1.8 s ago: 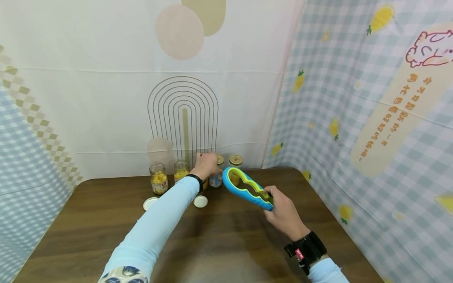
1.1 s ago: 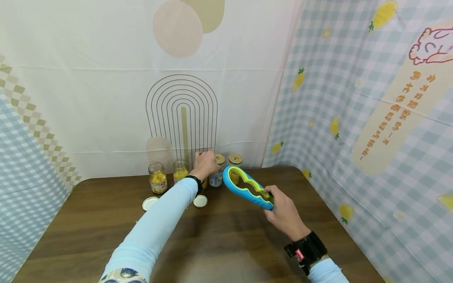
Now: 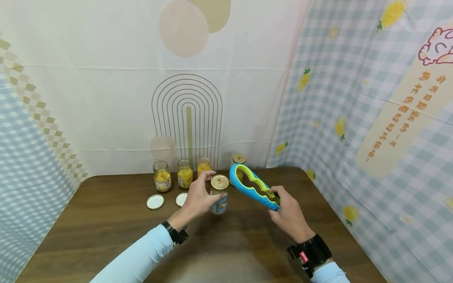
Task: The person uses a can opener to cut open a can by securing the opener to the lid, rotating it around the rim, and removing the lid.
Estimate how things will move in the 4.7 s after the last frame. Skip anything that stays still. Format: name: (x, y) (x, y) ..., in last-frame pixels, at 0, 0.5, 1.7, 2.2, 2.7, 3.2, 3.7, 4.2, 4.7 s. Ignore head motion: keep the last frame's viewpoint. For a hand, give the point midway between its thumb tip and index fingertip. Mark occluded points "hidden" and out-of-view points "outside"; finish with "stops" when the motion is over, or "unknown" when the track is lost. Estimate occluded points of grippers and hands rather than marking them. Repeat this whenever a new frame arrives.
blue and green jar opener: (254, 188) (251, 188) (227, 192) (219, 193) (218, 193) (217, 196) (217, 201) (230, 190) (245, 185)
glass jar with blue label: (219, 200) (216, 217) (217, 217) (216, 213) (216, 213) (216, 219) (217, 226) (218, 213) (221, 190)
gold jar lid with white underside: (219, 182) (217, 201) (219, 199) (222, 192) (222, 193) (221, 196) (221, 200) (234, 189) (248, 186)
left hand: (223, 183) (222, 202) (225, 207) (229, 202) (228, 201) (227, 207) (226, 213) (225, 202) (226, 182)
right hand: (272, 198) (268, 198) (249, 199) (241, 197) (240, 198) (239, 199) (240, 202) (251, 196) (265, 195)

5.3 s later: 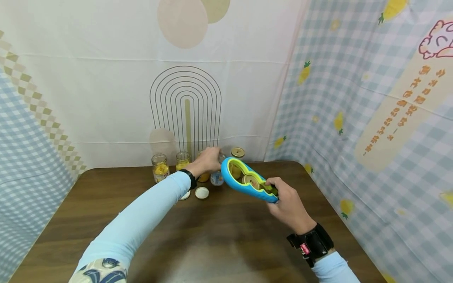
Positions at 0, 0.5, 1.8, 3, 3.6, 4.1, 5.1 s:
blue and green jar opener: (248, 181) (250, 182) (245, 183) (234, 191) (231, 192) (230, 192) (251, 187)
glass jar with blue label: (217, 173) (219, 172) (217, 167) stops
gold jar lid with white underside: (251, 182) (252, 183) (247, 184) (237, 190) (235, 192) (234, 193) (215, 203)
left hand: (227, 161) (226, 160) (227, 149) (229, 199) (235, 190) (235, 191) (221, 205)
right hand: (268, 190) (270, 192) (265, 193) (253, 198) (250, 199) (249, 199) (270, 197)

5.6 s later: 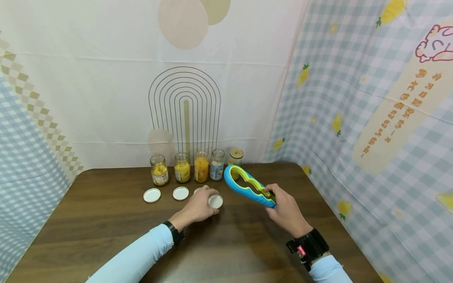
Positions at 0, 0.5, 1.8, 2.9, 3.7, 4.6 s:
blue and green jar opener: (249, 187) (249, 186) (250, 187) (254, 185) (257, 182) (267, 180)
left hand: (221, 202) (225, 203) (224, 196) (220, 213) (230, 182) (240, 162)
right hand: (268, 197) (268, 196) (269, 197) (272, 195) (273, 194) (282, 191)

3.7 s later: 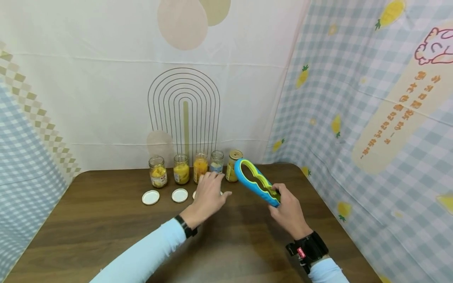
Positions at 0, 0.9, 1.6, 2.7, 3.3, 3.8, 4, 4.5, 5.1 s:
blue and green jar opener: (257, 183) (267, 181) (268, 181) (268, 182) (263, 183) (261, 184) (259, 183) (256, 185) (248, 184)
glass jar of yellow fruit: (233, 168) (233, 168) (236, 172) (240, 188) (236, 206) (236, 210) stops
gold jar lid with white underside: (236, 155) (238, 154) (241, 157) (242, 170) (239, 190) (239, 195) stops
left hand: (230, 184) (240, 163) (241, 165) (245, 172) (243, 193) (244, 197) (245, 199) (244, 202) (243, 207)
right hand: (274, 196) (282, 193) (283, 194) (280, 196) (276, 197) (274, 197) (273, 196) (271, 197) (267, 196)

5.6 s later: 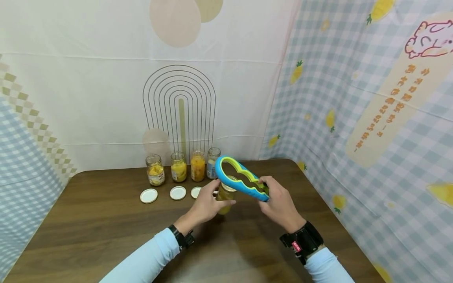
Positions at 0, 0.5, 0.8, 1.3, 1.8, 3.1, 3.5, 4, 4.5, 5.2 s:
blue and green jar opener: (241, 179) (232, 181) (228, 182) (223, 184) (223, 186) (238, 186) (251, 184) (255, 186) (254, 188) (253, 189)
glass jar of yellow fruit: (226, 200) (222, 199) (223, 199) (221, 203) (220, 204) (226, 200) (232, 186) (234, 180) (236, 169) (235, 164)
gold jar lid with white underside: (229, 185) (228, 182) (228, 182) (228, 184) (227, 186) (243, 186) (254, 185) (258, 187) (257, 189) (255, 190)
left hand: (235, 192) (230, 190) (232, 191) (232, 193) (231, 194) (234, 193) (238, 176) (241, 173) (237, 164) (238, 161)
right hand: (261, 189) (252, 190) (249, 189) (246, 191) (245, 192) (260, 194) (271, 195) (275, 197) (274, 200) (273, 201)

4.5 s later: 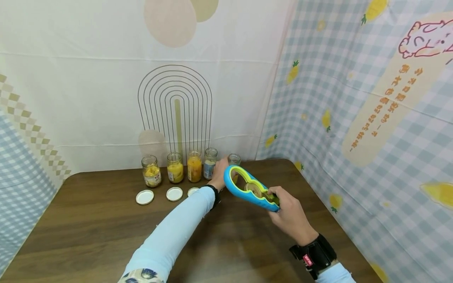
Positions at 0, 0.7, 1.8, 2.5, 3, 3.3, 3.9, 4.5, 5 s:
blue and green jar opener: (251, 189) (250, 190) (243, 194) (233, 200) (225, 203) (225, 203) (232, 199) (239, 197) (240, 195)
gold jar lid with white underside: (253, 189) (252, 190) (246, 195) (237, 201) (229, 203) (229, 204) (221, 213) (225, 209) (232, 211)
left hand: (234, 165) (235, 162) (225, 206) (232, 203) (229, 196) (230, 196) (220, 204) (232, 208) (237, 211)
right hand: (271, 200) (269, 201) (263, 204) (253, 208) (244, 209) (245, 210) (251, 207) (258, 205) (259, 204)

